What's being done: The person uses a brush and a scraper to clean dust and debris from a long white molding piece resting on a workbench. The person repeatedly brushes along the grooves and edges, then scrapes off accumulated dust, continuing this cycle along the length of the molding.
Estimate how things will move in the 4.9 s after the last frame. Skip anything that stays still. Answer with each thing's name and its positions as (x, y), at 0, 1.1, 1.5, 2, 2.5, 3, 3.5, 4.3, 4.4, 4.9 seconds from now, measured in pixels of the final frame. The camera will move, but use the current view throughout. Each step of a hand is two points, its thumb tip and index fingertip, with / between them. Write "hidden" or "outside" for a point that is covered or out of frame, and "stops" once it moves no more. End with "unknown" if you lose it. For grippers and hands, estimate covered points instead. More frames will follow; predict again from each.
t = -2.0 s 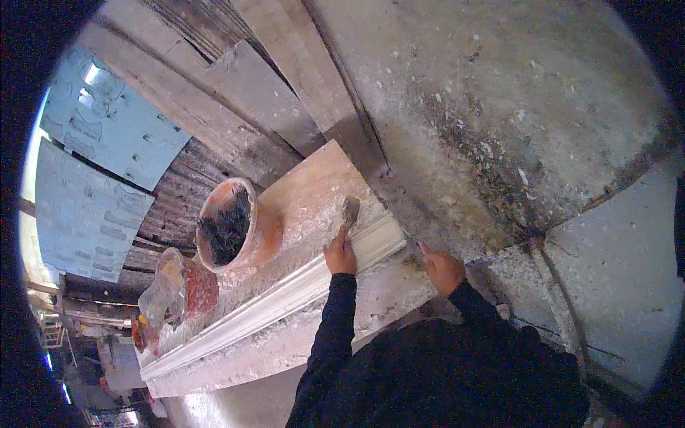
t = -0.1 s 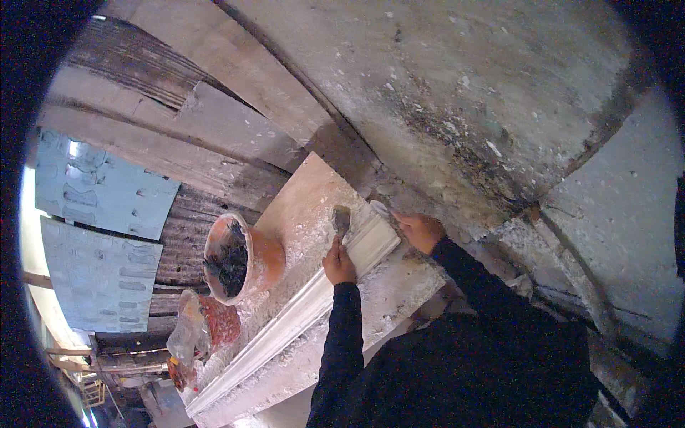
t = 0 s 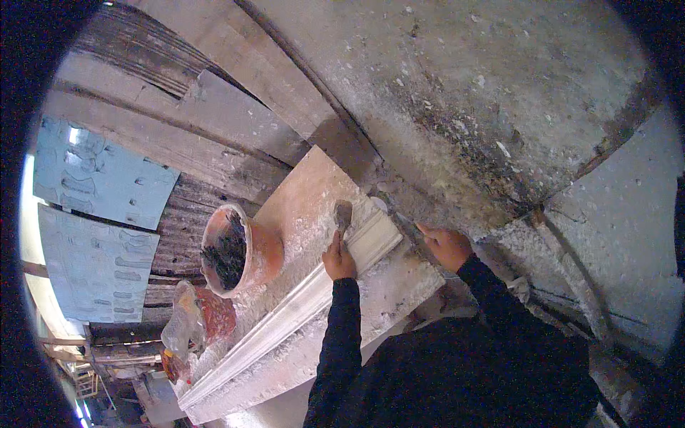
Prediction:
dusty paintbrush: (342, 218) (330, 294) (360, 328) (388, 310) (385, 312) (382, 320) (400, 246) (314, 382) (326, 373) (344, 361)
dark metal scraper: (408, 223) (422, 232) (427, 222) (420, 235) (370, 269) (335, 299) (450, 213) (392, 253) (391, 252) (324, 305)
left hand: (344, 243)/(339, 231) (333, 321)/(328, 312) (362, 352)/(360, 344) (390, 334)/(381, 322) (389, 336)/(382, 326) (386, 339)/(379, 328) (397, 273)/(395, 262) (326, 394)/(318, 392) (337, 386)/(331, 383) (357, 378)/(350, 373)
right hand: (424, 240)/(414, 225) (438, 236)/(440, 223) (440, 223)/(442, 217) (430, 235)/(432, 225) (383, 268)/(387, 259) (349, 294)/(351, 285) (462, 227)/(467, 219) (404, 252)/(411, 246) (403, 252)/(412, 248) (333, 304)/(339, 295)

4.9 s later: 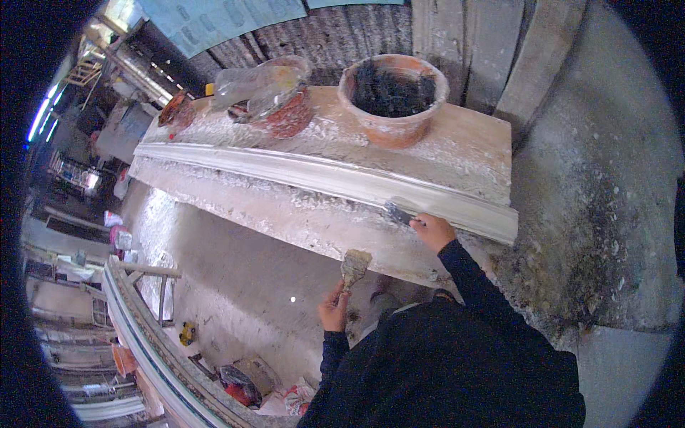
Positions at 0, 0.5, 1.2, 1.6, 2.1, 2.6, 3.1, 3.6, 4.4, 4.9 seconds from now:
dusty paintbrush: (352, 270) (363, 257) (268, 208) (258, 241) (270, 254) (356, 207) (219, 205) (217, 229) (281, 187) (190, 196)
dark metal scraper: (401, 215) (374, 203) (411, 221) (359, 202) (283, 181) (401, 200) (360, 205) (295, 183) (328, 189) (319, 200)
left hand: (346, 294)/(342, 283) (354, 279)/(352, 268) (261, 228)/(260, 221) (252, 263)/(249, 255) (267, 278)/(264, 271) (339, 226)/(343, 215) (219, 224)/(215, 219) (213, 247)/(212, 242) (269, 200)/(274, 193) (191, 208)/(191, 205)
right hand: (412, 223)/(418, 222) (386, 212)/(391, 212) (415, 235)/(423, 232) (361, 212)/(371, 211) (288, 190)/(299, 188) (401, 225)/(412, 216) (371, 220)/(376, 213) (301, 193)/(309, 189) (327, 204)/(338, 202) (324, 212)/(334, 207)

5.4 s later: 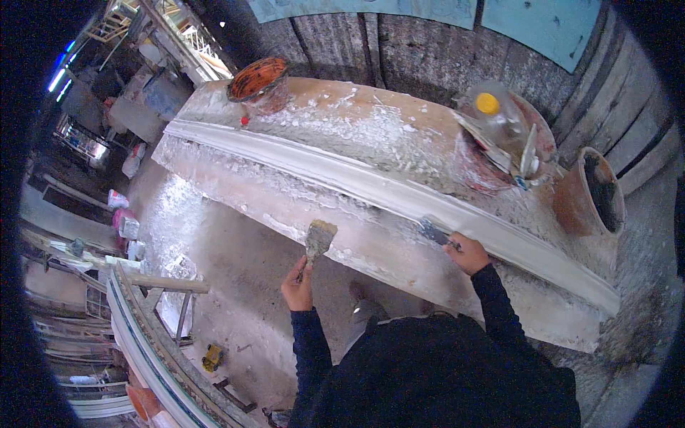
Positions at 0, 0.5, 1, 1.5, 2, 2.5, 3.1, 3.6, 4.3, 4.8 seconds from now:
dusty paintbrush: (317, 242) (276, 243) (435, 232) (263, 195) (265, 220) (241, 208) (305, 192) (197, 195) (210, 181) (209, 172)
dark metal scraper: (437, 233) (331, 195) (472, 241) (419, 233) (333, 195) (284, 183) (367, 211) (319, 193) (244, 163) (233, 152)
left hand: (309, 268)/(303, 258) (268, 266)/(265, 256) (409, 242)/(414, 232) (259, 217)/(257, 210) (254, 242)/(251, 233) (227, 224)/(227, 218) (287, 200)/(292, 193) (190, 215)/(186, 209) (197, 199)/(196, 198) (195, 186)/(198, 183)
right hand: (446, 247)/(453, 242) (338, 207)/(346, 199) (469, 262)/(476, 258) (429, 251)/(439, 245) (338, 208)/(348, 200) (289, 195)/(299, 189) (362, 232)/(374, 233) (321, 207)/(333, 201) (246, 172)/(254, 167) (235, 163)/(243, 155)

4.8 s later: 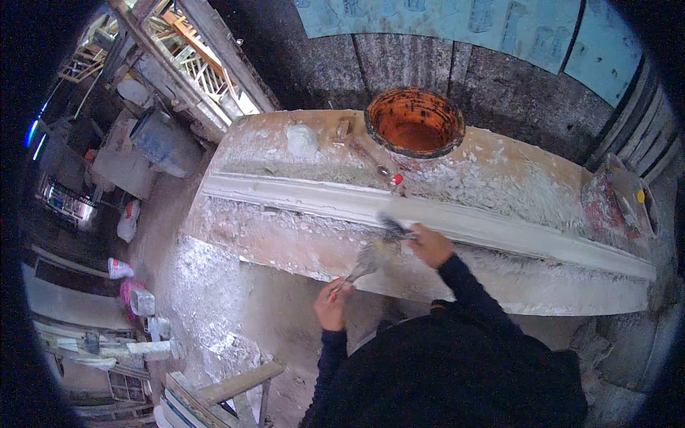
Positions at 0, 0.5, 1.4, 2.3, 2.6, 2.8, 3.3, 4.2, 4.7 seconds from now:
dusty paintbrush: (366, 262) (417, 244) (258, 298) (297, 227) (383, 230) (340, 232) (205, 247) (206, 226) (220, 217)
dark metal scraper: (395, 228) (485, 262) (348, 224) (346, 195) (440, 236) (426, 236) (378, 237) (252, 208) (246, 201)
left hand: (349, 288)/(344, 281) (395, 256)/(393, 249) (255, 326)/(250, 325) (278, 243)/(284, 235) (363, 246)/(369, 237) (317, 251)/(321, 241) (199, 267)/(199, 263) (196, 243)/(200, 241) (209, 232)/(212, 227)
right hand: (408, 244)/(412, 230) (488, 284)/(494, 277) (359, 236)/(368, 230) (350, 215)/(361, 211) (433, 257)/(442, 257) (422, 259)/(431, 259) (389, 249)/(400, 243) (255, 218)/(266, 214) (248, 212)/(261, 207)

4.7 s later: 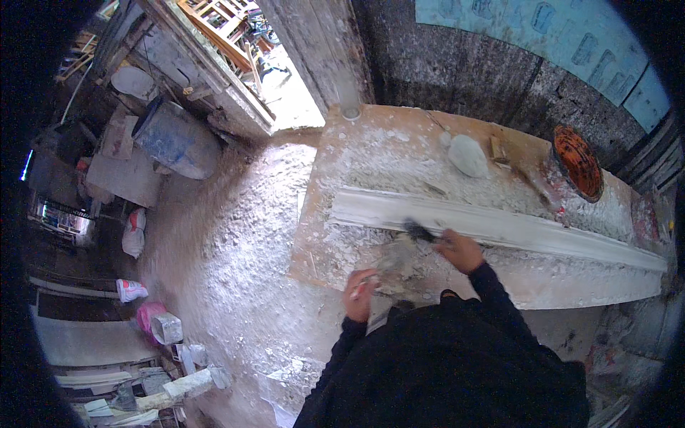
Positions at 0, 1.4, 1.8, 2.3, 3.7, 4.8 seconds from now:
dusty paintbrush: (392, 258) (288, 283) (301, 263) (318, 258) (456, 248) (539, 251)
dark metal scraper: (421, 231) (378, 238) (338, 226) (347, 235) (493, 268) (571, 366)
left hand: (376, 281)/(376, 273) (283, 304)/(281, 300) (295, 288)/(292, 283) (307, 284)/(306, 279) (440, 256)/(442, 249) (538, 258)/(541, 252)
right hand: (436, 248)/(444, 239) (387, 249)/(395, 238) (345, 239)/(354, 230) (357, 248)/(364, 236) (498, 287)/(506, 285) (565, 378)/(566, 378)

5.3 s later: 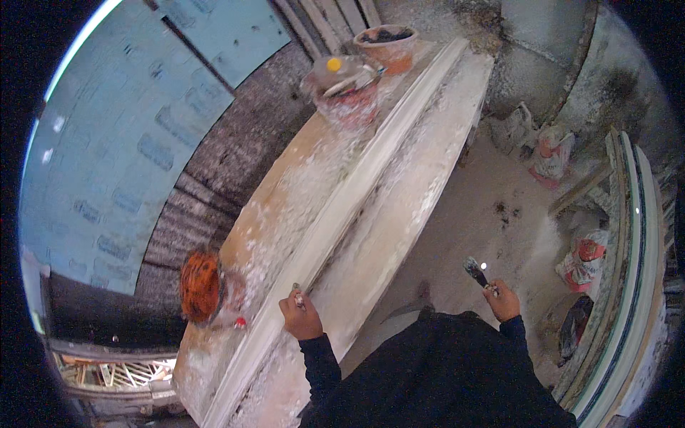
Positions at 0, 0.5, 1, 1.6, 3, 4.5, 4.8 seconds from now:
dusty paintbrush: (298, 293) (390, 148) (429, 93) (468, 51) (465, 66) stops
dark metal scraper: (477, 275) (510, 176) (509, 104) (494, 62) (466, 41) (464, 43) (461, 48)
left hand: (301, 295)/(298, 291) (391, 149)/(387, 150) (431, 93)/(429, 91) (468, 53)/(465, 53) (470, 66)/(467, 70) stops
right hand: (485, 291)/(493, 285) (519, 188)/(523, 186) (520, 111)/(521, 110) (503, 63)/(504, 65) (472, 39)/(468, 39) (470, 40)/(467, 41) (467, 43)/(465, 45)

